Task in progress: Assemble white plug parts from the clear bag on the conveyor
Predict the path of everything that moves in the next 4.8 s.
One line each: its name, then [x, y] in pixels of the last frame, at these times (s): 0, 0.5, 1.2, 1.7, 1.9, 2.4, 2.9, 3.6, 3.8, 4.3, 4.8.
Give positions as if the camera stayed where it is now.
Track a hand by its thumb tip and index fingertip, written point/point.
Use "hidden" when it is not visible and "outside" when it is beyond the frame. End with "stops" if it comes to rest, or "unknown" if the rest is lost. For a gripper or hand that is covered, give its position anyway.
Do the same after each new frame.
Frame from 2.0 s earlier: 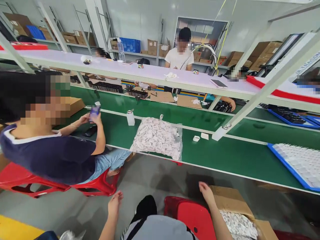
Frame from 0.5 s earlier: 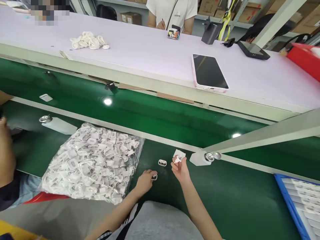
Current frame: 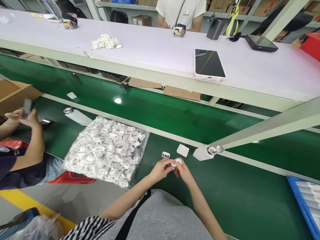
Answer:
white pronged plug insert: [177, 162] [163, 180] [165, 153] stops
white pronged plug insert: hidden hidden hidden hidden hidden hidden [136, 140] [162, 172] stops
left hand: [172, 167]/[174, 162] [163, 173]/[162, 176] [164, 158]/[165, 151] [163, 158]/[165, 153] [163, 157]/[164, 155] [160, 157]/[162, 155] [137, 144]/[138, 143] [157, 180]/[160, 166] [160, 176]/[162, 170] [160, 175]/[161, 172] [159, 174]/[161, 173]
right hand: [175, 161]/[173, 163] [167, 181]/[158, 177] [167, 155]/[165, 153] [167, 158]/[166, 154] [168, 158]/[166, 156] [168, 157]/[166, 155] [173, 161]/[176, 154] [165, 175]/[164, 172] [164, 175]/[162, 172] [163, 175]/[161, 171] [163, 175]/[160, 171]

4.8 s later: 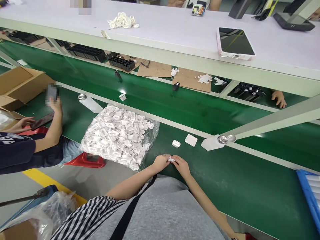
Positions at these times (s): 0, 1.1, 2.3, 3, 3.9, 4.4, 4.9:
white charger housing: [171, 159] [190, 155] stops
white charger housing: [122, 97] [122, 97] [150, 95] [173, 153] [178, 156] [179, 154] [182, 155]
white pronged plug insert: [171, 159] [190, 154] hidden [191, 153] stops
white pronged plug insert: hidden hidden [191, 152] [175, 158] [176, 159] stops
left hand: [169, 160]/[170, 159] [144, 144]/[147, 144] [150, 104]/[150, 101] [172, 164]/[173, 156] [172, 162]/[172, 159] [172, 162]/[173, 161] [174, 159]/[175, 159]
right hand: [172, 160]/[169, 157] [190, 157]/[190, 153] [190, 152]/[189, 152] [177, 160]/[174, 158] stops

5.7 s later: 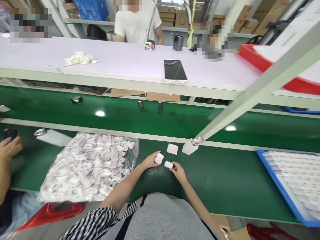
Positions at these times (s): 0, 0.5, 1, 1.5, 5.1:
white charger housing: [160, 156] [162, 160] [192, 171] [275, 182] hidden
white charger housing: [169, 165] [163, 172] [188, 182] [268, 193] hidden
white charger housing: [158, 161] [159, 165] [191, 177] [277, 188] hidden
white pronged plug insert: [160, 156] [162, 160] [193, 170] [277, 182] hidden
white pronged plug insert: [169, 164] [164, 172] [191, 182] [281, 195] hidden
white pronged plug insert: [158, 161] [159, 165] [191, 177] [278, 188] hidden
left hand: [157, 166]/[159, 152] [158, 168]/[163, 158] [190, 184]/[192, 167] [279, 198]/[277, 179] unknown
right hand: [170, 168]/[169, 163] [164, 178]/[165, 170] [191, 188]/[197, 170] [280, 197]/[278, 185] [174, 187]/[170, 187]

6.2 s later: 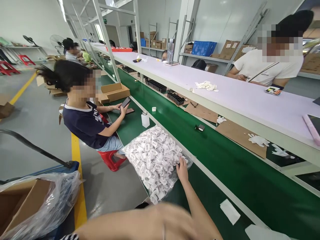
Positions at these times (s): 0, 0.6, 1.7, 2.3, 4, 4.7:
white charger housing: [154, 109] [154, 109] [154, 109] [154, 109] hidden [204, 210]
white pronged plug insert: hidden hidden [181, 195] [180, 184] hidden [220, 213]
right hand: [176, 164]/[176, 157] [176, 169]/[175, 167] [179, 169]/[177, 165] [180, 184]/[178, 181] unknown

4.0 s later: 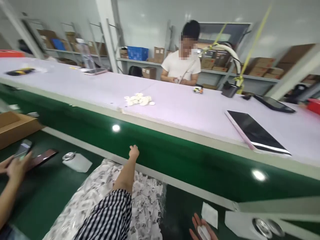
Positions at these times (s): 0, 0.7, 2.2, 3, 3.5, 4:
left hand: [138, 150]/[136, 147] outside outside outside/[167, 238] outside outside

